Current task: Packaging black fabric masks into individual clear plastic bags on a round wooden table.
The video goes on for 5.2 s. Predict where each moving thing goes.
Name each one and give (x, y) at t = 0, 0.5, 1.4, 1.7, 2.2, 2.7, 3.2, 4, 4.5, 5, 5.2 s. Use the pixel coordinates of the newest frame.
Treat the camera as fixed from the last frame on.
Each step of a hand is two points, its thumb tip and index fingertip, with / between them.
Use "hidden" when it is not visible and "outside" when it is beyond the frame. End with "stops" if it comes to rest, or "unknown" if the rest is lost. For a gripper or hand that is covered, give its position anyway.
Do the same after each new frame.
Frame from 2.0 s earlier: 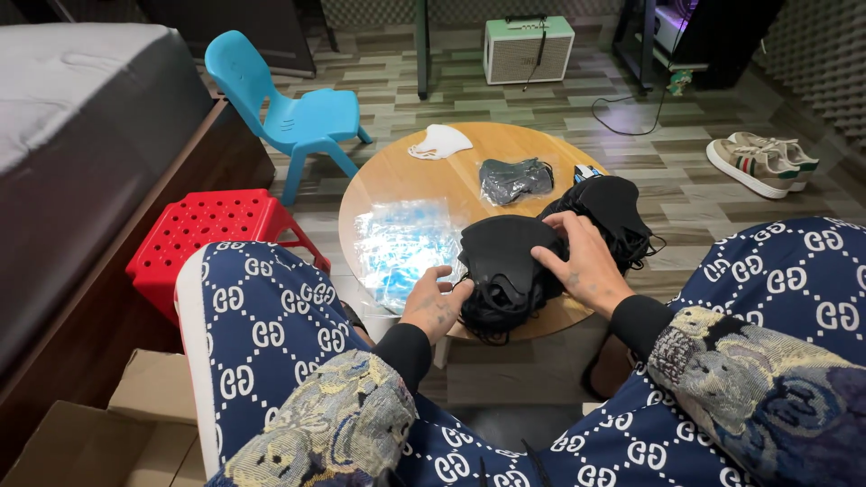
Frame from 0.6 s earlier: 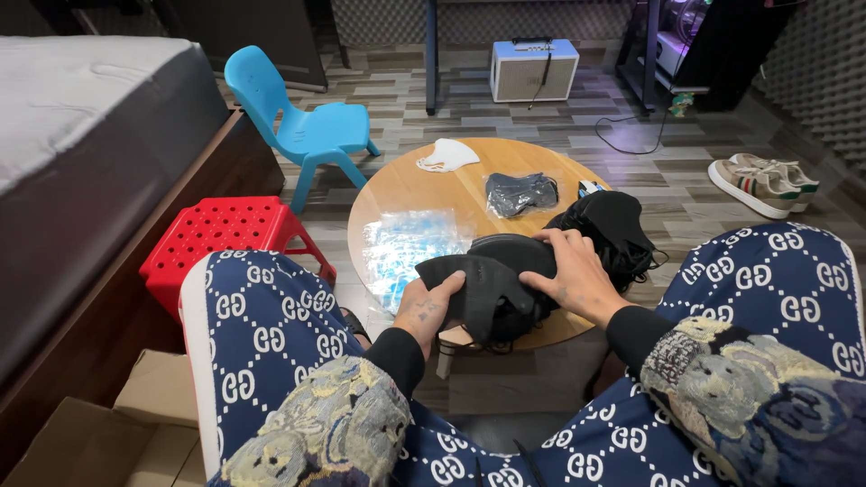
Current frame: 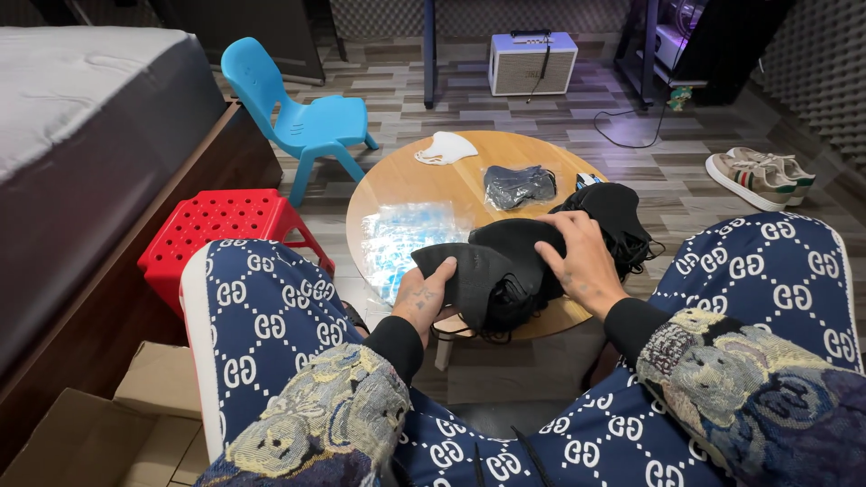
stack of black fabric masks: (467, 280) (460, 273) (484, 276) (496, 276) (498, 277) (480, 273) (472, 280) (469, 271) (481, 278) (491, 277) (491, 276)
black fabric mask: (516, 243) (570, 229) (491, 269) hidden hidden hidden hidden hidden hidden hidden hidden
black fabric mask: hidden hidden hidden hidden hidden hidden (519, 247) (555, 248) (491, 273) (494, 272) hidden
left hand: (456, 253)/(452, 265) (451, 247)/(445, 260) (460, 225)/(467, 249) (468, 224)/(464, 233) (454, 232)/(462, 227) (473, 250)/(465, 267) (456, 256)/(450, 269) (456, 252)/(451, 263) (482, 248)/(481, 261) (464, 216)/(489, 252) (479, 239)/(493, 263)
right hand: (540, 245)/(539, 220) (595, 204)/(585, 199) (506, 245)/(513, 236) (516, 237)/(509, 242) (517, 238)/(509, 249) (513, 234)/(511, 235) (533, 264)/(545, 230) (569, 213)/(563, 208) (517, 250)/(523, 247) (521, 247)/(525, 243) (514, 242)/(511, 239)

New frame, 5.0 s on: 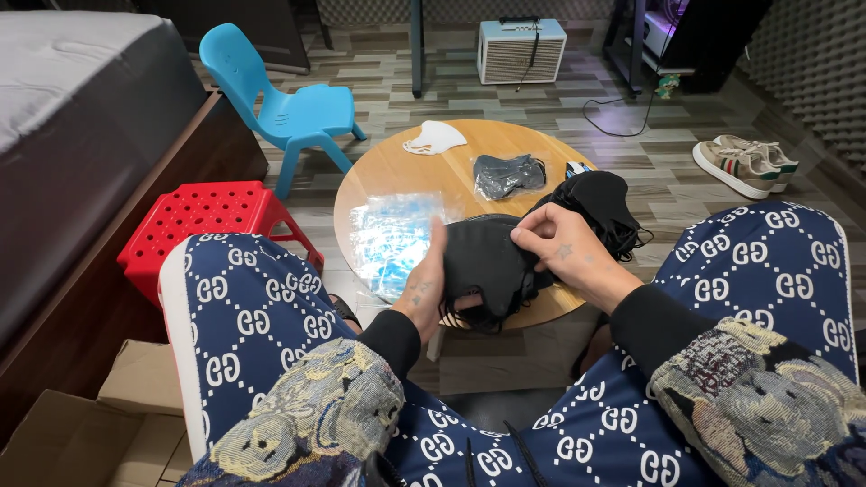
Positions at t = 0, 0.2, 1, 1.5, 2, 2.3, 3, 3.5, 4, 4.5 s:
stack of black fabric masks: (482, 268) (482, 267) (490, 265) (467, 263) (463, 265) (462, 266) (455, 258) (469, 267) (477, 267) (487, 267)
black fabric mask: hidden hidden hidden hidden (508, 234) (511, 236) (536, 246) (480, 259) (481, 261) hidden
left hand: (453, 206)/(480, 243) (469, 230)/(484, 254) (449, 214)/(461, 218) (453, 244)/(458, 257) (451, 249)/(451, 257) (450, 250)/(448, 258) (446, 238)/(444, 248) (480, 248)/(479, 252) (463, 226)/(475, 249) (441, 217)/(452, 213)
right hand: (512, 237)/(516, 233) (504, 232)/(501, 230) (511, 228)/(500, 236) (512, 229)/(511, 226) (521, 256)/(531, 221) (529, 245)/(540, 223) (556, 219)/(549, 219) (508, 241)/(513, 236) (502, 232)/(507, 227) (509, 230)/(497, 240)

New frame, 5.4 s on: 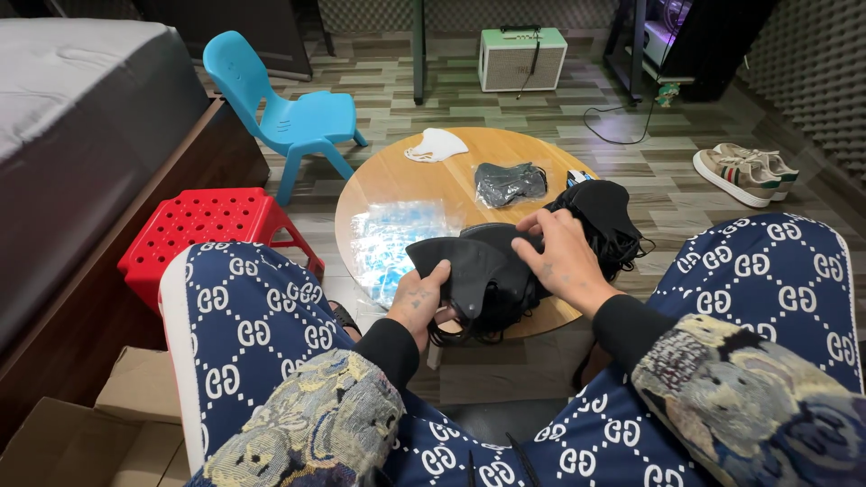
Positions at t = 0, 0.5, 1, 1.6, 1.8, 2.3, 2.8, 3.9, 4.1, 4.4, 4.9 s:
stack of black fabric masks: (465, 277) (467, 280) (461, 269) (471, 276) (476, 275) (483, 276) (491, 278) (478, 276) (469, 274) stops
black fabric mask: (498, 241) (498, 241) (536, 233) (482, 270) (484, 267) (487, 270) hidden hidden hidden hidden hidden
left hand: (452, 257)/(450, 271) (460, 254)/(455, 268) (452, 247)/(449, 259) (470, 244)/(474, 256) (480, 243)/(482, 257) (465, 225)/(473, 255) (443, 231)/(459, 225) (467, 254)/(468, 266) (461, 251)/(459, 263) stops
right hand: (516, 244)/(521, 230) (523, 262)/(533, 227) (566, 206)/(563, 200) (507, 249)/(505, 240) (510, 246)/(513, 241) (508, 245)/(513, 236) (510, 242)/(501, 254) (513, 238)/(512, 237) (521, 256)/(531, 227) (524, 267)/(532, 228) (541, 232)/(544, 224)

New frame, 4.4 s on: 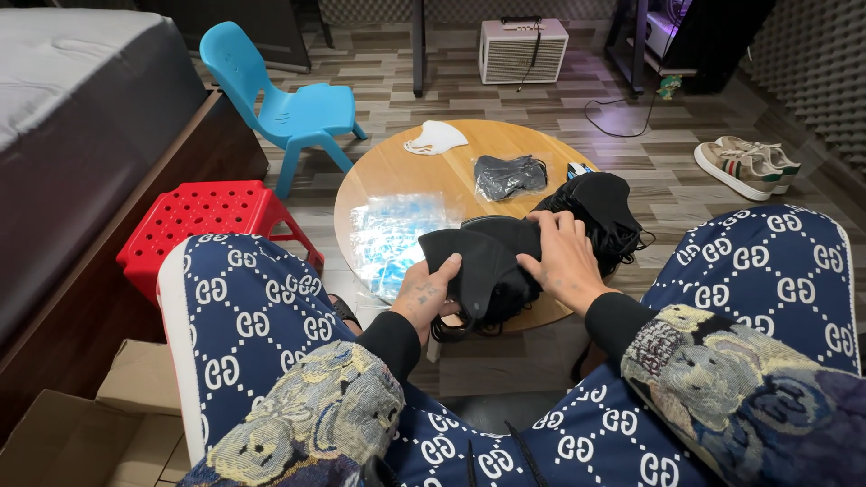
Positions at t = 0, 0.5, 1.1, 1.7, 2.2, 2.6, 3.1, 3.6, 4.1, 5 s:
stack of black fabric masks: (470, 269) (468, 271) (463, 261) (478, 270) (485, 271) (494, 271) (490, 270) (474, 270) (474, 273) (464, 258)
black fabric mask: (507, 237) (516, 240) (543, 250) (488, 262) (489, 264) hidden hidden hidden hidden hidden
black fabric mask: hidden hidden hidden hidden hidden hidden hidden hidden (511, 236) (553, 246)
left hand: (463, 248)/(458, 259) (459, 249)/(456, 259) (457, 242)/(458, 250) (482, 238)/(484, 248) (476, 227)/(480, 247) (454, 223)/(466, 219) (448, 212)/(462, 213) (464, 250)/(464, 265) (468, 252)/(463, 265) (457, 241)/(456, 250)
right hand: (523, 259)/(532, 221) (541, 224)/(544, 216) (566, 223)/(560, 219) (508, 242)/(512, 237) (506, 241)/(509, 229) (514, 233)/(504, 243) (506, 230)/(498, 248) (514, 222)/(505, 224) (524, 257)/(531, 223) (572, 215)/(567, 216)

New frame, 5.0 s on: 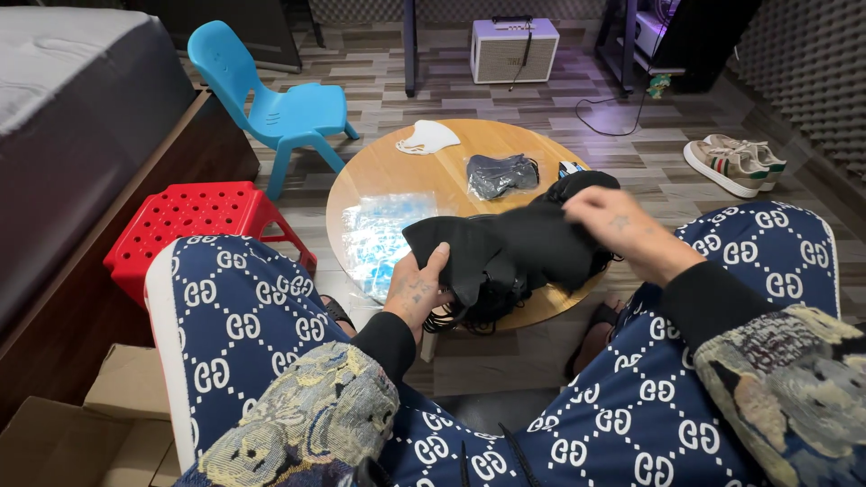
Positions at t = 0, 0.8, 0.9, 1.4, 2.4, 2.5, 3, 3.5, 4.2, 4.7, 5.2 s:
stack of black fabric masks: (456, 257) (475, 267) (479, 267) (485, 269) (480, 270) (473, 270) (454, 263) (454, 263) (460, 264) (479, 269) (481, 267)
black fabric mask: (545, 243) (482, 261) (482, 260) hidden hidden hidden hidden hidden hidden hidden hidden
black fabric mask: hidden hidden hidden hidden hidden hidden (498, 231) (498, 231) (482, 266) (483, 261) hidden
left hand: (449, 239)/(449, 249) (459, 208)/(470, 241) (448, 197)/(468, 236) (463, 215)/(451, 233) (479, 253)/(477, 268) (465, 256)/(462, 270) (448, 242)/(445, 261) (445, 244)/(442, 260) (459, 237)/(458, 251) (461, 219)/(475, 247) (468, 227)/(473, 242)
right hand: (563, 213)/(558, 214) (502, 240)/(508, 236) (504, 238)/(509, 235) (505, 232)/(497, 240) (492, 234)/(487, 246) (496, 232)/(493, 239) (504, 251)/(514, 216) (513, 244)/(521, 215) (503, 241)/(494, 237) (499, 235)/(505, 229) (497, 230)/(493, 241)

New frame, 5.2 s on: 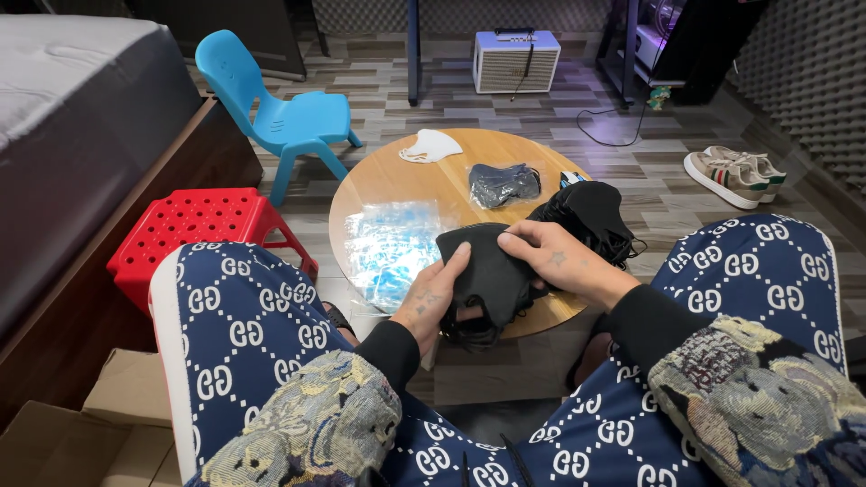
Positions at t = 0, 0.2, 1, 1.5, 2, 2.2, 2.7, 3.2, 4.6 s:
stack of black fabric masks: (484, 276) (489, 277) (480, 279) (464, 280) (466, 281) (463, 277) (459, 270) (475, 278) (488, 276)
black fabric mask: hidden hidden hidden (499, 242) (508, 243) (514, 243) (558, 253) (483, 270) hidden
left hand: (472, 236)/(476, 251) (444, 228)/(456, 223) (479, 260)/(479, 275) (464, 256)/(454, 271) (464, 259)/(452, 271) (462, 253)/(453, 266) (456, 249)/(449, 263) (485, 256)/(483, 269) (448, 226)/(462, 231)
right hand: (500, 239)/(496, 250) (505, 242)/(497, 254) (495, 230)/(492, 241) (517, 262)/(524, 231) (524, 255)/(534, 229) (541, 230)/(544, 223) (573, 224)/(567, 224) (507, 255)/(512, 253) (499, 235)/(500, 260)

